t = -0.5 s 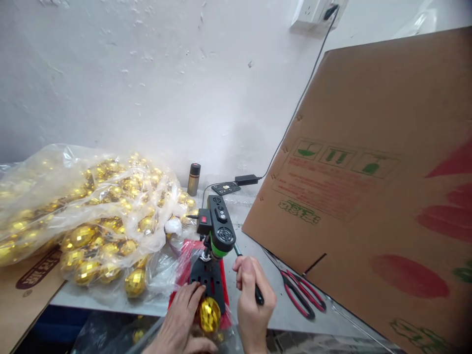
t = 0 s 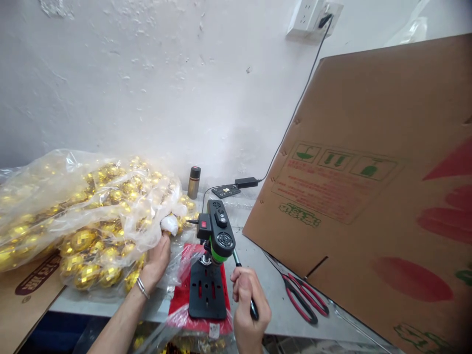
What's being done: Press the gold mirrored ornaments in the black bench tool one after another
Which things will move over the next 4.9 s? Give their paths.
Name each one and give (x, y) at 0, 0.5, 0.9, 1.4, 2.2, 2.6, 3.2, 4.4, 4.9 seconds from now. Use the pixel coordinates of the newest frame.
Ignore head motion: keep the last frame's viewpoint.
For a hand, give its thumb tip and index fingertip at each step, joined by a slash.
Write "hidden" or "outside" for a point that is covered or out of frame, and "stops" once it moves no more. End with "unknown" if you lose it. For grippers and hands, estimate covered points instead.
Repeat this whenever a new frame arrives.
gold mirrored ornament: hidden (186, 234) (190, 262) (201, 278) (209, 281) (207, 282) (209, 283) stops
black-handled press lever: (245, 284) (244, 285) (248, 278) (247, 278) (247, 280) (247, 282) (244, 293) (244, 294) (251, 276)
left hand: (170, 234)/(173, 232) (186, 240)/(182, 234) (187, 254)/(193, 259) (205, 282)/(199, 267) (211, 286)/(209, 270) (209, 288)/(208, 270) (210, 290)/(210, 273) (210, 289)/(209, 273) (209, 300)/(208, 278)
right hand: (244, 275)/(233, 295) (244, 276)/(232, 296) (246, 264)/(236, 288) (245, 266)/(233, 284) (245, 270)/(234, 287) (244, 272)/(234, 290) (240, 290)/(228, 301) (242, 291)/(230, 305) (247, 261)/(236, 281)

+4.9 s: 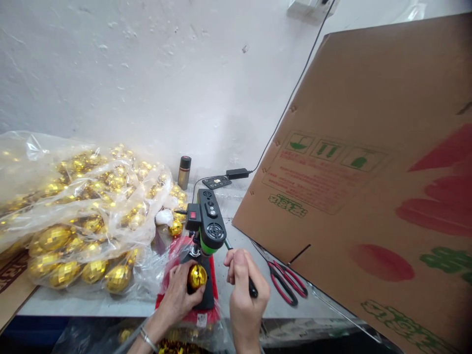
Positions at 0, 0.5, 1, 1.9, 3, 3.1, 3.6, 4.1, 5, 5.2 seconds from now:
gold mirrored ornament: (176, 228) (176, 224) (180, 249) (198, 271) (199, 273) (199, 273) (198, 273) (199, 273) (197, 277) (194, 318)
black-handled press lever: (240, 270) (235, 279) (240, 271) (240, 271) (232, 284) (232, 284) (232, 285) (232, 285) (239, 271) (237, 277)
left hand: (198, 290)/(197, 268) (179, 227)/(178, 226) (179, 243)/(179, 239) (198, 278)/(195, 258) (201, 283)/(199, 263) (201, 283)/(198, 262) (201, 284)/(199, 262) (200, 284)/(198, 262) (198, 289)/(196, 264) (195, 329)/(191, 286)
right hand: (236, 256)/(225, 275) (235, 269)/(223, 290) (240, 251)/(227, 278) (237, 257)/(226, 281) (229, 281)/(216, 294) (229, 281)/(216, 294) (229, 281)/(217, 297) (229, 283)/(216, 296) (238, 258)/(225, 277) (235, 262)/(223, 283)

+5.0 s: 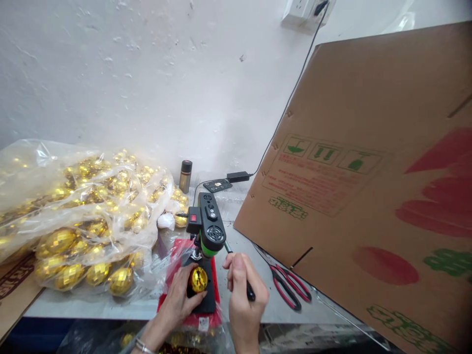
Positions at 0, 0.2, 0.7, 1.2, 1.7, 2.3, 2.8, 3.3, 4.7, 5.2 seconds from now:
gold mirrored ornament: (198, 279) (196, 319) hidden hidden hidden hidden hidden hidden hidden hidden
gold mirrored ornament: hidden hidden hidden (166, 250) (179, 274) (191, 273) (197, 276) (198, 278) (194, 298) hidden
black-handled press lever: (239, 272) (237, 278) (234, 280) (234, 281) (235, 277) (238, 273) (236, 278) (233, 288) (240, 274) (236, 282)
left hand: (199, 292)/(197, 267) (196, 333)/(193, 290) (148, 242)/(152, 231) (169, 257)/(167, 239) (183, 268)/(181, 265) (200, 276)/(191, 263) (202, 283)/(197, 265) (202, 283)/(198, 270) (194, 315)/(194, 281) unknown
right hand: (237, 259)/(225, 278) (235, 263)/(223, 284) (233, 271)/(223, 293) (231, 270)/(220, 287) (233, 265)/(223, 289) (235, 262)/(223, 282) (235, 270)/(222, 287) (229, 286)/(215, 296) (237, 259)/(227, 282) (234, 272)/(222, 296)

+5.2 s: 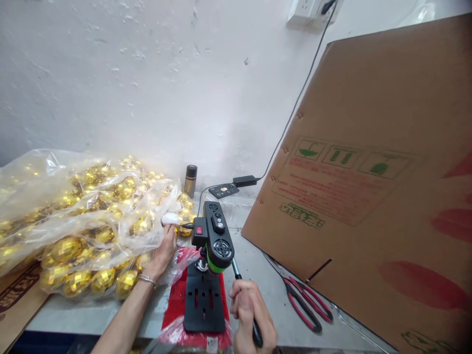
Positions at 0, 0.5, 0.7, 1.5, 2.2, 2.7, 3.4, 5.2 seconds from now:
gold mirrored ornament: hidden (180, 251) (181, 271) (204, 288) (205, 291) (205, 292) (206, 290) hidden
black-handled press lever: (246, 302) (247, 300) (250, 293) (250, 296) (244, 307) (244, 308) (243, 308) (244, 301)
right hand: (244, 290)/(231, 318) (244, 287)/(233, 312) (247, 272)/(233, 298) (246, 280)/(234, 305) (241, 301)/(227, 317) (239, 303)/(225, 316) (241, 303)/(225, 315) (243, 289)/(227, 313)

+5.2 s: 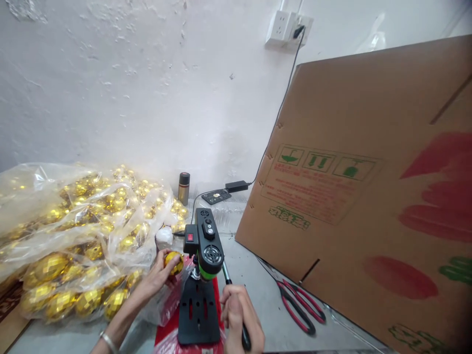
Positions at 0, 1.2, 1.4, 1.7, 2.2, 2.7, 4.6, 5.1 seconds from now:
gold mirrored ornament: (173, 263) (197, 299) (197, 300) (199, 303) (201, 305) (201, 303) hidden hidden
black-handled press lever: (236, 307) (238, 302) (238, 302) (238, 311) (237, 317) (236, 315) hidden (241, 299)
left hand: (170, 255)/(175, 256) (200, 308)/(199, 285) (202, 308)/(199, 287) (205, 313)/(202, 294) stops
right hand: (235, 294)/(220, 321) (235, 289)/(222, 310) (235, 292)/(223, 313) (234, 303)/(221, 326) (236, 311)/(221, 331) (236, 311)/(220, 328) unknown

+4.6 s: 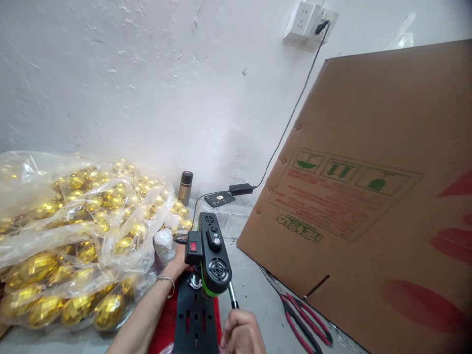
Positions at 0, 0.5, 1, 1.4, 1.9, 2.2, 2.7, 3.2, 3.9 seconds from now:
gold mirrored ornament: hidden (174, 265) (182, 288) (189, 309) (197, 304) stops
black-handled press lever: hidden (249, 325) (246, 327) (245, 329) (244, 328) (243, 330) (240, 336) (240, 335) (239, 331)

